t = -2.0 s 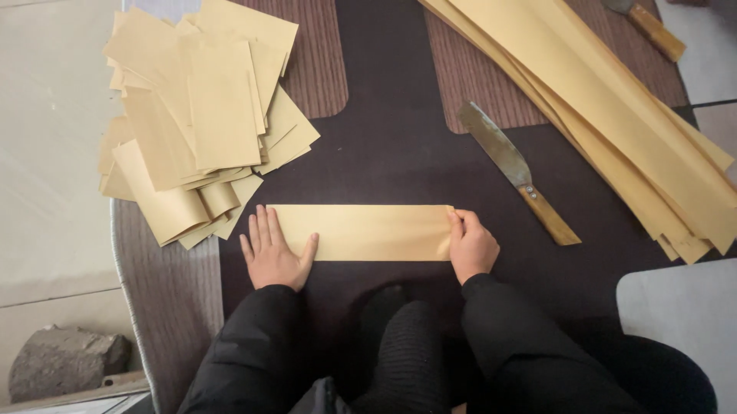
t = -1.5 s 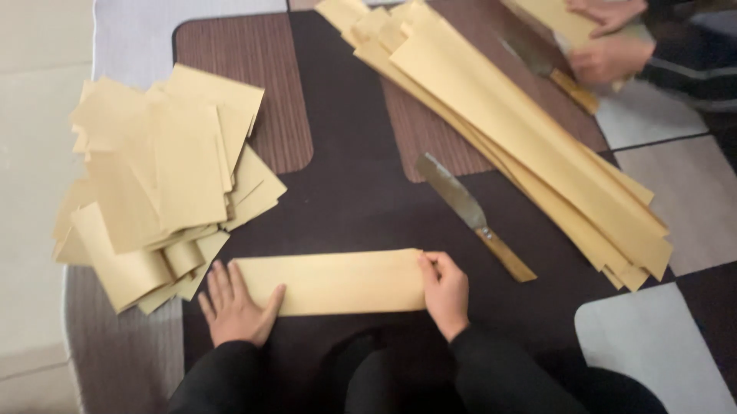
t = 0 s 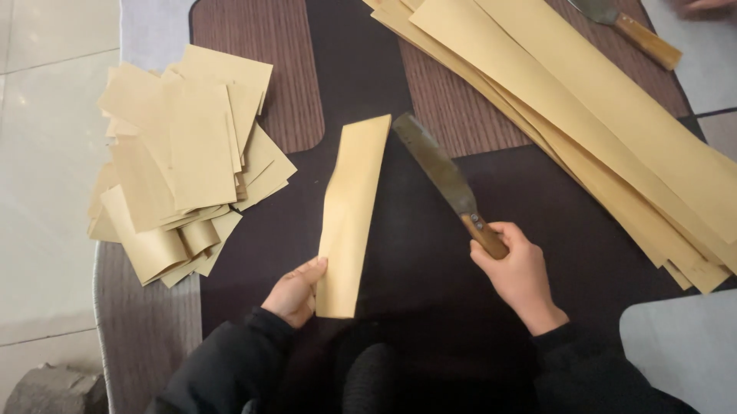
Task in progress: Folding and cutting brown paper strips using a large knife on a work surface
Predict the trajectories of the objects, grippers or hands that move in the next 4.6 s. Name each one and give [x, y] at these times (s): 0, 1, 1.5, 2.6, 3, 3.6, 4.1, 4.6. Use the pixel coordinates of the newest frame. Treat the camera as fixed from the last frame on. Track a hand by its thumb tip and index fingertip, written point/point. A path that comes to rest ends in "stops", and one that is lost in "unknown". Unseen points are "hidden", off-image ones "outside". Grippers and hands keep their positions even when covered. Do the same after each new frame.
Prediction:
large wooden-handled knife: [456, 193] [462, 196] [458, 198] [431, 221] [443, 211] [481, 188] [483, 194] [481, 196]
brown paper strip: [351, 216] [354, 223] [354, 228] [372, 250] [376, 248] [368, 268] [336, 234] [338, 232]
left hand: [324, 260]/[332, 255] [328, 271]/[335, 269] [331, 275]/[336, 274] [334, 286]/[333, 279] [332, 287]/[333, 289] [317, 310]/[322, 315] [286, 281]/[285, 283] [328, 291]/[294, 263]
right hand: [473, 247]/[485, 231] [471, 240]/[486, 217] [470, 242]/[485, 218] [455, 260]/[458, 235] [458, 252]/[466, 229] [485, 226]/[499, 211] [463, 245]/[483, 215] [433, 270]/[436, 250]

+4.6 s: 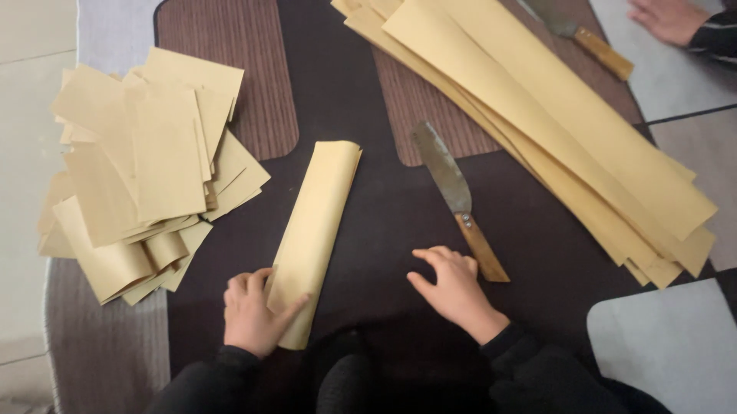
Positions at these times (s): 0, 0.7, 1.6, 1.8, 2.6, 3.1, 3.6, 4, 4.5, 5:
brown paper strip: [314, 239] [287, 218] [391, 263] [388, 261] [392, 222] [390, 267] [403, 288] [403, 295] [401, 302] [396, 299]
left hand: [305, 300]/[269, 272] [271, 281]/[265, 259] [368, 294]/[380, 268] [370, 274]/[380, 262] [364, 273]/[381, 236] [382, 271]/[372, 275] [391, 268]/[390, 265] [386, 267]/[385, 278] [385, 261]/[393, 252] [385, 261]/[392, 254]
right hand: [410, 275]/[413, 254] [399, 299]/[397, 278] [407, 278]/[401, 272] [404, 277]/[403, 280] [418, 258]/[418, 272] [422, 250]/[446, 215] [421, 253]/[429, 243] [427, 249]/[427, 247] [423, 259]/[429, 249] [406, 262]/[412, 240]

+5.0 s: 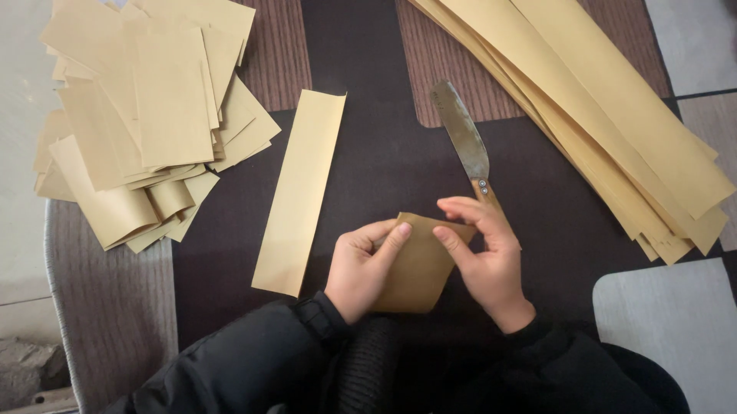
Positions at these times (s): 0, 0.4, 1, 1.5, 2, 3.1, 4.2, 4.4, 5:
large wooden-handled knife: [476, 166] [476, 166] [476, 166] [476, 166] [476, 166] [476, 166] [468, 172] [442, 156] [409, 198]
brown paper strip: [419, 263] [426, 256] [405, 213] [393, 211] [393, 212] [464, 236] [340, 191] [308, 178] [327, 185]
left hand: [410, 225]/[416, 219] [413, 263]/[404, 261] [335, 167]/[338, 201] [336, 163]/[341, 165] [333, 153]/[333, 173] [366, 223]/[336, 221] [342, 202]/[346, 217] [310, 187]/[314, 201] [320, 207]/[312, 209]
right hand: [433, 226]/[441, 205] [463, 205]/[462, 214] [475, 206]/[465, 212] [461, 213]/[453, 211] [463, 216]/[454, 221] [556, 198]/[536, 201] [468, 224]/[486, 202] [456, 211]/[466, 186] [431, 229]/[434, 202]

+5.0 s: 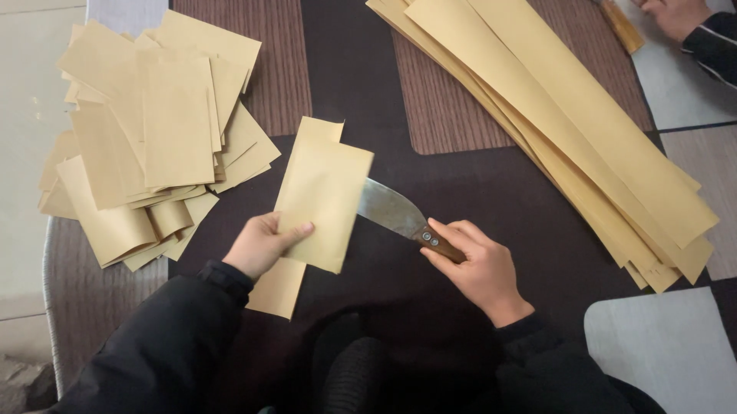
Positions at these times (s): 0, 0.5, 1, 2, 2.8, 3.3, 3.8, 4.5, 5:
large wooden-handled knife: [403, 219] [411, 205] [429, 198] [482, 192] stops
brown paper strip: [324, 205] [345, 200] [371, 218] [185, 111] stops
brown paper strip half: [293, 184] [293, 184] [293, 184] [293, 213] [406, 263] [388, 210] [405, 251] stops
left hand: [316, 226]/[309, 228] [313, 226]/[316, 234] [332, 243]/[334, 249] [285, 225]/[258, 217] [383, 259]/[382, 239] [378, 221]/[376, 201] [401, 254]/[397, 251] stops
right hand: [425, 249]/[428, 223] [431, 241]/[436, 216] [441, 233]/[451, 218] [461, 237]/[482, 213] [415, 271]/[406, 248] [402, 255]/[401, 267] [443, 222]/[447, 220] [453, 218]/[456, 206] [454, 216]/[457, 205]

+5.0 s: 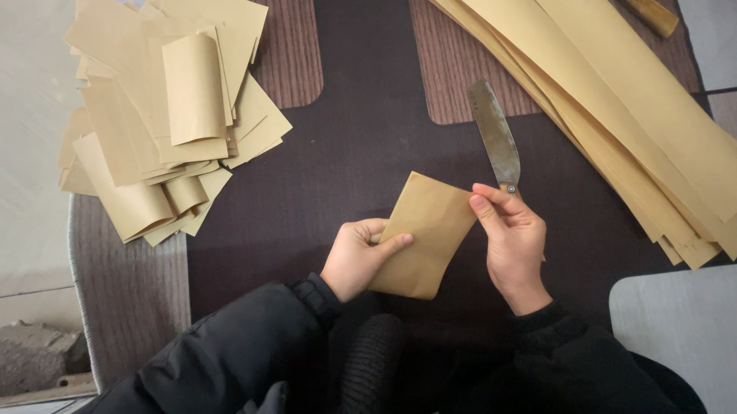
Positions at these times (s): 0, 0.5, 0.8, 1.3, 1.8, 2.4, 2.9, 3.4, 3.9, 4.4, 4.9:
large wooden-handled knife: [506, 171] [506, 171] [506, 171] [506, 171] [506, 171] [506, 171] [506, 171] [506, 171] [506, 171] [481, 160] [412, 184]
brown paper strip half: [423, 235] [426, 235] [414, 246] [413, 251] [420, 236] [407, 198] [390, 258] [420, 275] [398, 222] [327, 188] [303, 179]
left hand: [418, 239]/[415, 228] [419, 238]/[416, 231] [410, 205]/[414, 201] [417, 220]/[425, 214] [408, 249]/[399, 237] [329, 169]/[338, 180] [410, 227]/[396, 226] [406, 239]/[376, 238] [389, 233]/[388, 240] [325, 192]/[337, 201] [300, 184]/[309, 196]
right hand: [474, 196]/[477, 184] [476, 198]/[478, 187] [454, 210]/[453, 203] [428, 225]/[427, 214] [457, 209]/[459, 209] [476, 198]/[474, 199] [438, 220]/[442, 196] [435, 220]/[445, 232] [507, 176]/[488, 176] [486, 210]/[504, 190] [442, 221]/[450, 197]

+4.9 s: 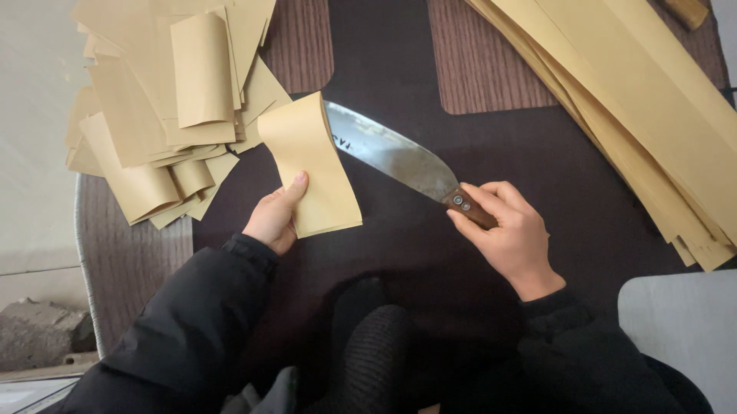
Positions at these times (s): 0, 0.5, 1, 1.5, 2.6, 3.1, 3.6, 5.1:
large wooden-handled knife: [424, 173] [423, 171] [427, 172] [538, 140] [523, 163] stops
brown paper strip half: [311, 166] [311, 166] [371, 175] [356, 206] [171, 53] stops
long brown paper strip: hidden hidden hidden hidden [626, 50] [635, 56] [345, 178] [364, 211]
left hand: [308, 170]/[316, 183] [308, 166]/[316, 181] [351, 186]/[354, 200] [327, 218]/[336, 226] [341, 199]/[352, 194] [355, 206]/[365, 207] [343, 194]/[344, 198] [311, 234]/[331, 214]
right hand: [451, 212]/[461, 188] [452, 214]/[463, 189] [452, 209]/[460, 183] [536, 175]/[552, 160] [662, 149]/[673, 138] [646, 134]/[636, 143] [403, 272]/[395, 265] [448, 210]/[448, 225]

